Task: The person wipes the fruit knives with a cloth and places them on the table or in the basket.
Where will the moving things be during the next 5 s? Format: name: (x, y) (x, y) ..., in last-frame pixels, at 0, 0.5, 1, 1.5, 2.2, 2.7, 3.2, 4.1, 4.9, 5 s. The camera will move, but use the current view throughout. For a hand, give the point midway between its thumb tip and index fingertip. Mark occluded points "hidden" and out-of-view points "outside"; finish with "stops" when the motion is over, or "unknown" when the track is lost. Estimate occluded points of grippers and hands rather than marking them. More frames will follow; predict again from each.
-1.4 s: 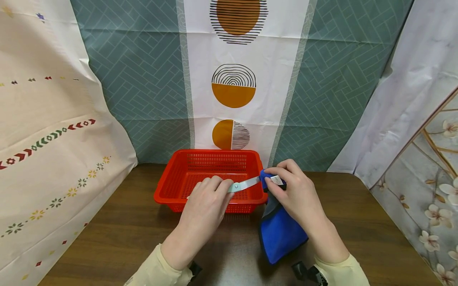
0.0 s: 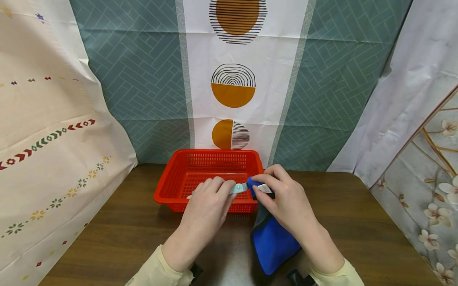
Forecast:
blue and grey cloth: (273, 238) (278, 232) (285, 226) (286, 226) (280, 231) (273, 238) (268, 242) (276, 236) (284, 241) (286, 241)
right hand: (252, 186) (261, 180) (272, 174) (272, 174) (263, 179) (251, 186) (245, 190) (256, 183) (266, 188) (268, 188)

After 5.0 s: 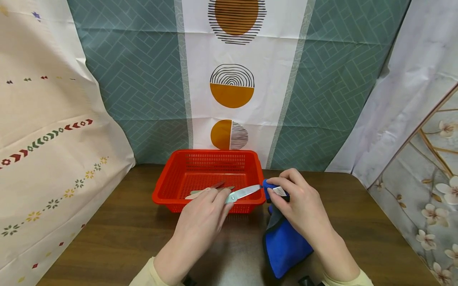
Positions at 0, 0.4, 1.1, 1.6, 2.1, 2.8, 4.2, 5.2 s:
blue and grey cloth: (285, 241) (286, 242) (271, 255) (273, 250) (279, 242) (279, 244) (272, 247) hidden
left hand: (230, 199) (229, 203) (231, 209) stops
right hand: (267, 188) (267, 189) (245, 201) (251, 197) (261, 191) (258, 191) (251, 193) unknown

